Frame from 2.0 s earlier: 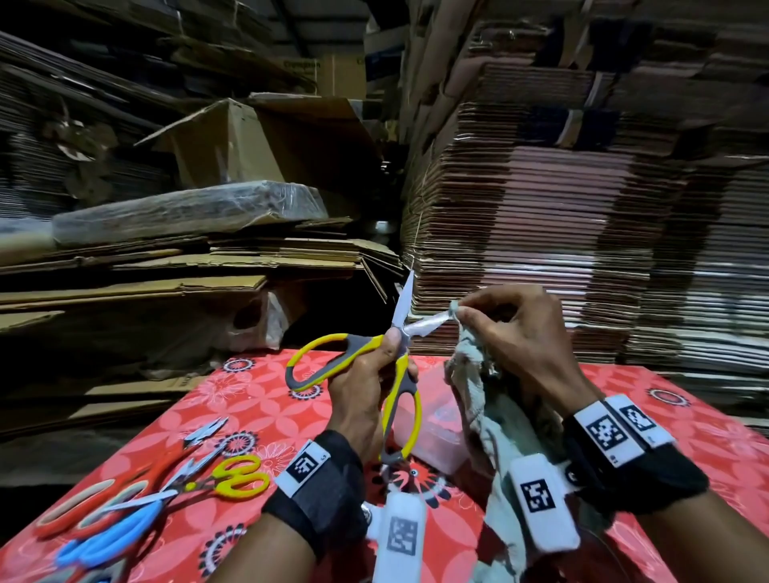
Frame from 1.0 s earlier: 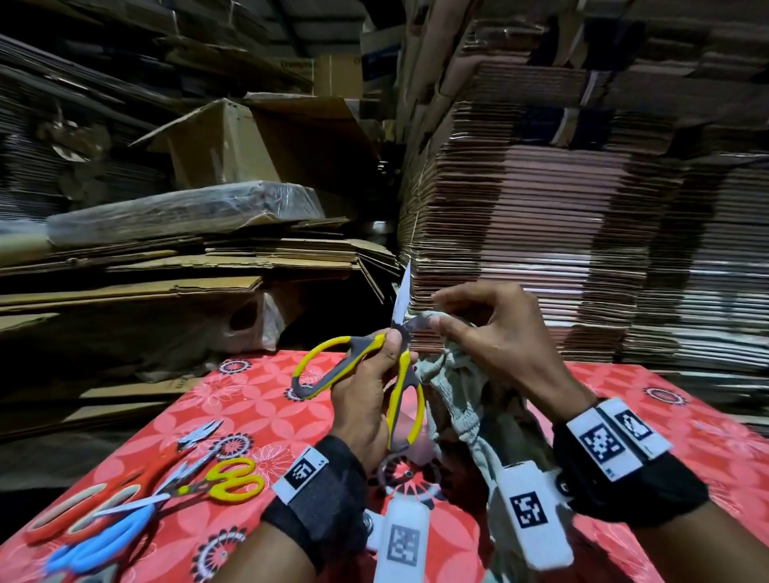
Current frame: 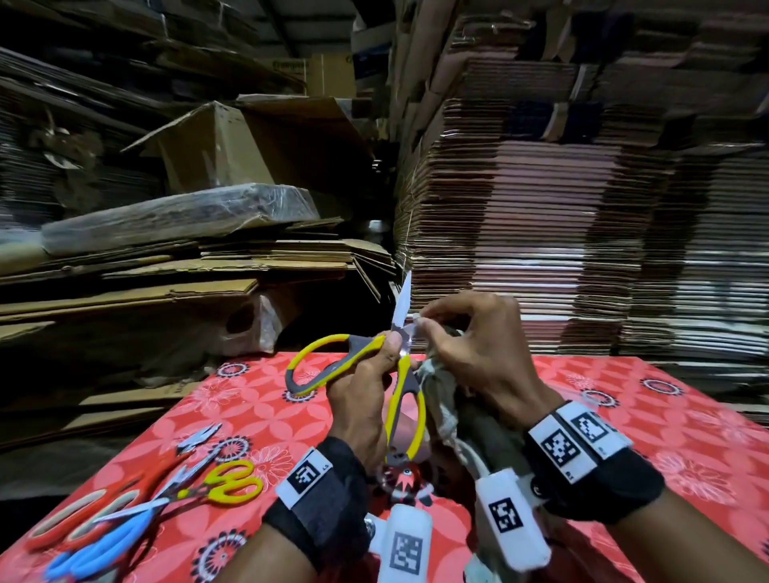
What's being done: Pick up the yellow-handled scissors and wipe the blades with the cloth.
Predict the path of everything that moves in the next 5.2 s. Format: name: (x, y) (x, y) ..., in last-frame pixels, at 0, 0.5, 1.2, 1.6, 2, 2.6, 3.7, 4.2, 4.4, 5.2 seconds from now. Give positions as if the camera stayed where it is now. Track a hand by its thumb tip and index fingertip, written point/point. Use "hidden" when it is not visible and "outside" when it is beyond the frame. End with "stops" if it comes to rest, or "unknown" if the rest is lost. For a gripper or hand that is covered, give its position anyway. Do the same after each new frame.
pale grey-green cloth: (475, 439) (481, 444) (475, 440) (473, 440) (475, 441) (475, 445) (494, 430) (487, 419) (482, 430) (474, 437)
right hand: (423, 320)/(420, 318) (431, 318)/(430, 316) (427, 315)/(419, 311) (426, 323)/(420, 320) (421, 329)/(416, 328) (425, 328)/(421, 327) (477, 297)/(480, 299) (459, 280)/(455, 293) (428, 321)/(441, 312) (448, 306)/(446, 303)

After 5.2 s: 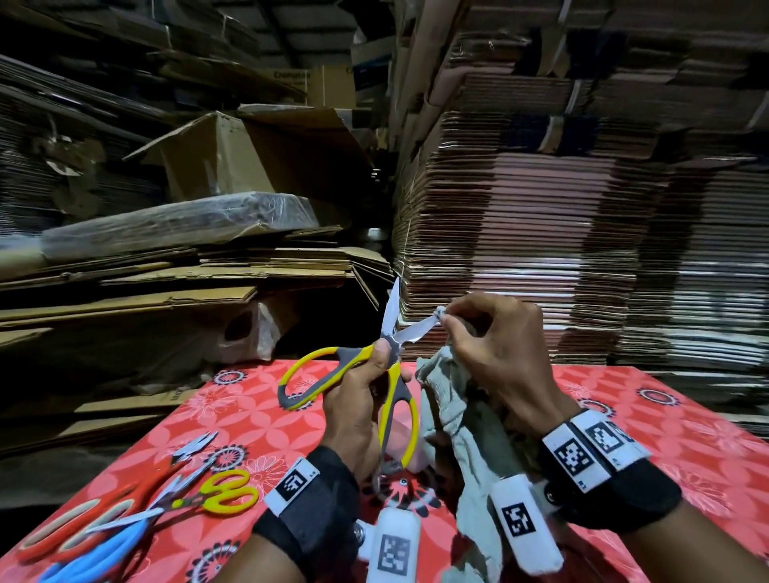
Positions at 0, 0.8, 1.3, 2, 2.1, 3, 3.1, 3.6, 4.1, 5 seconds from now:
large yellow and grey scissors: (376, 358) (381, 355) (382, 364) (380, 354) (381, 353) (414, 319) (419, 317) (426, 301) (420, 310) (414, 315)
pale grey-green cloth: (471, 447) (476, 438) (489, 431) (485, 440) (485, 440) (479, 420) (478, 423) (468, 423) (462, 425) (474, 403)
left hand: (389, 343)/(399, 354) (391, 340)/(399, 351) (395, 354)/(397, 369) (391, 347)/(401, 352) (391, 345)/(402, 354) (411, 301)/(423, 326) (415, 298)/(425, 320) (431, 281)/(428, 321) (425, 287)/(412, 327) (419, 294)/(414, 327)
right hand: (445, 316)/(443, 313) (457, 310)/(459, 309) (473, 299)/(475, 290) (432, 327)/(430, 315) (432, 325)/(428, 315) (453, 307)/(453, 294) (452, 306)/(453, 289) (443, 311)/(446, 299) (455, 307)/(456, 300) (480, 286)/(484, 284)

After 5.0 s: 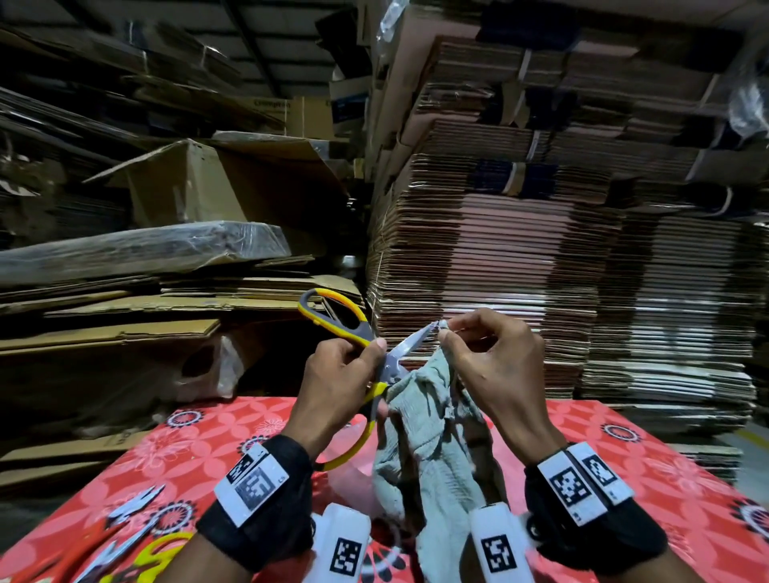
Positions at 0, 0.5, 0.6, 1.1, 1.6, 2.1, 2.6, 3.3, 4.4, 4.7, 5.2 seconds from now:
large yellow and grey scissors: (379, 358) (345, 350) (348, 349) (361, 351) (376, 351) (377, 351) (377, 354) (377, 358) stops
pale grey-green cloth: (439, 454) (427, 461) (427, 458) (453, 451) (460, 472) (458, 477) (456, 475) (453, 477) (451, 481) (461, 459) (455, 462)
left hand: (384, 337)/(379, 371) (347, 328)/(342, 357) (350, 329)/(344, 358) (365, 325)/(361, 352) (386, 333)/(379, 359) (385, 332)/(379, 358) (389, 339)/(380, 364) (386, 344)/(378, 372) (387, 345)/(380, 371) (389, 339)/(377, 371) (388, 341)/(374, 372)
right hand: (445, 330)/(448, 328) (423, 334)/(436, 337) (432, 330)/(445, 335) (447, 322)/(464, 330) (409, 349)/(416, 345) (400, 357)/(405, 341) (403, 362)/(400, 348) (403, 356)/(404, 347) (395, 362)/(395, 357) (442, 331)/(443, 327) (432, 334)/(435, 331)

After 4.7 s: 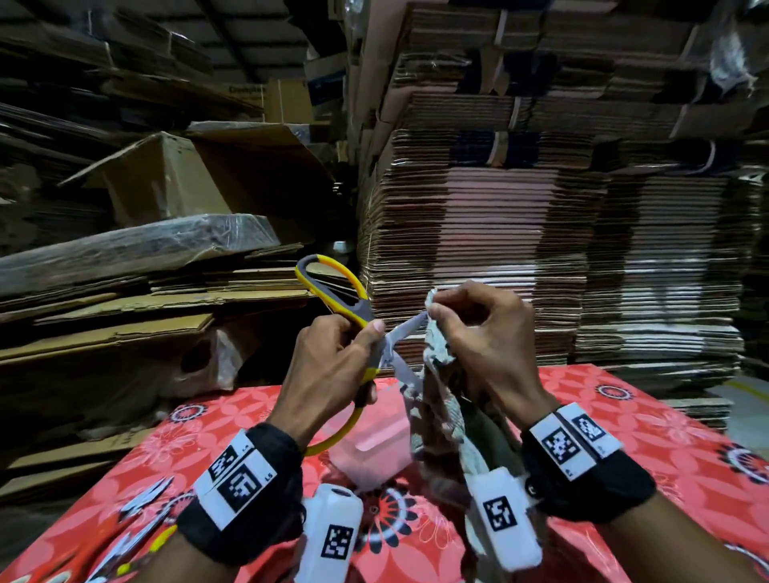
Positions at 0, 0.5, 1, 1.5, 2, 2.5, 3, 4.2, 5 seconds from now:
large yellow and grey scissors: (375, 339) (372, 340) (371, 346) (341, 329) (347, 332) (353, 334) (354, 335) (366, 331) (361, 323)
pale grey-green cloth: (457, 427) (451, 430) (462, 422) (449, 428) (453, 443) (448, 457) (439, 445) (415, 436) (407, 435)
left hand: (379, 317)/(369, 350) (378, 319)/(367, 351) (373, 322)/(364, 356) (341, 303)/(339, 333) (346, 303)/(343, 332) (354, 306)/(350, 335) (354, 306)/(348, 335) (372, 306)/(362, 346) (370, 307)/(358, 346)
right hand: (432, 306)/(432, 301) (422, 309)/(424, 306) (443, 307)/(444, 302) (441, 325)/(440, 332) (428, 325)/(439, 339) (432, 457)/(424, 410) (430, 368)/(436, 344) (390, 332)/(387, 311) (395, 339)/(388, 325)

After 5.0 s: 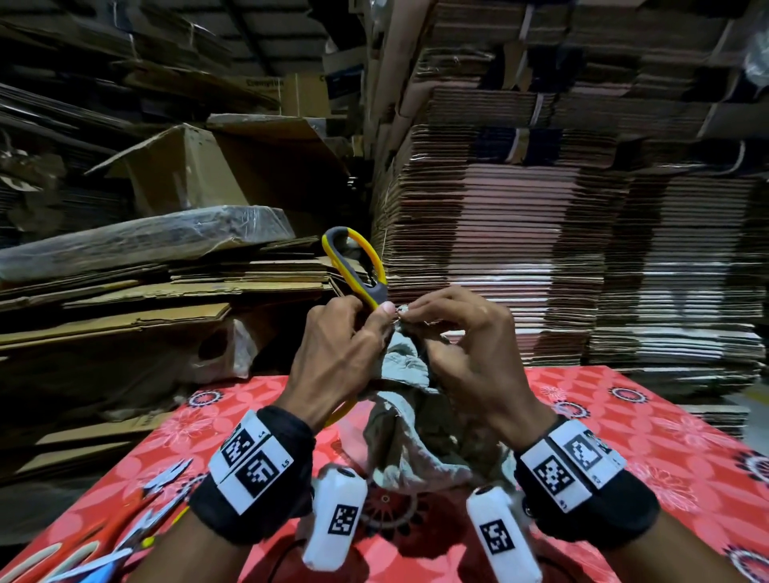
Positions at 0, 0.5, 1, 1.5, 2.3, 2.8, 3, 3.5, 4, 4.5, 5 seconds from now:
large yellow and grey scissors: (381, 315) (386, 314) (386, 313) (384, 313) (388, 319) (389, 318) (389, 318) (398, 332) (377, 325) (373, 328) (385, 322)
pale grey-green cloth: (423, 427) (430, 433) (426, 429) (428, 431) (442, 406) (439, 410) (436, 407) (449, 411) (496, 414) (441, 462) (436, 464)
right hand: (414, 332)/(407, 318) (402, 330)/(407, 316) (406, 327)/(408, 315) (403, 333)/(404, 322) (450, 300)/(452, 291) (447, 301)/(448, 294) (434, 307)/(434, 299) (465, 293)/(466, 291) (471, 289)/(478, 281) (413, 326)/(408, 312) (403, 330)/(395, 314)

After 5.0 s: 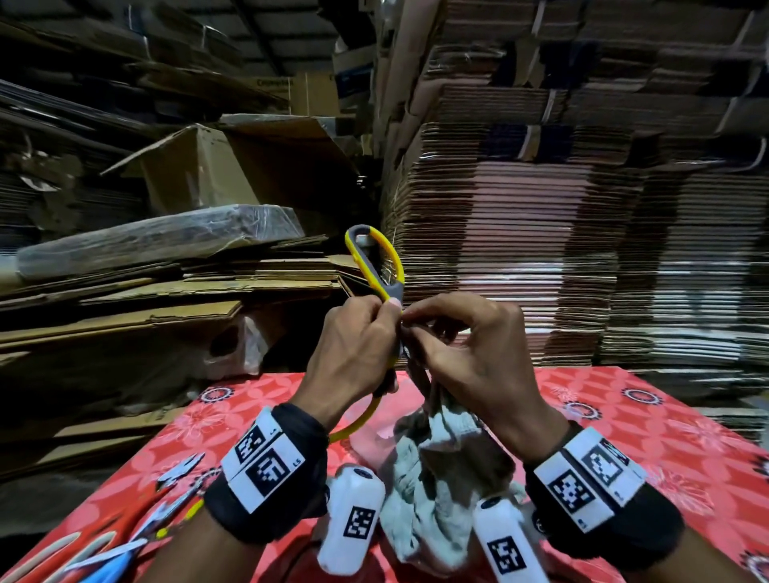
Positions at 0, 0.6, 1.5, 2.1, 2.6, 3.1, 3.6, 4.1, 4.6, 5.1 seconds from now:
large yellow and grey scissors: (394, 320) (410, 330) (362, 310) (358, 310) (370, 321) (360, 310) (370, 313) (376, 298) (384, 313) (368, 307)
pale grey-green cloth: (445, 463) (456, 440) (408, 443) (397, 430) (406, 414) (408, 418) (410, 417) (423, 399) (430, 430) (441, 430)
left hand: (392, 294)/(395, 335) (407, 302)/(398, 343) (366, 282)/(371, 322) (352, 283)/(352, 328) (360, 286)/(354, 330) (354, 284)/(354, 327) (361, 283)/(357, 327) (374, 261)/(367, 318) (376, 282)/(371, 328) (354, 274)/(362, 311)
right hand: (412, 328)/(404, 312) (446, 291)/(452, 290) (372, 355)/(371, 289) (381, 355)/(380, 291) (412, 348)/(401, 283) (394, 366)/(373, 296) (427, 359)/(401, 279) (415, 317)/(411, 259) (453, 322)/(427, 272) (499, 286)/(481, 275)

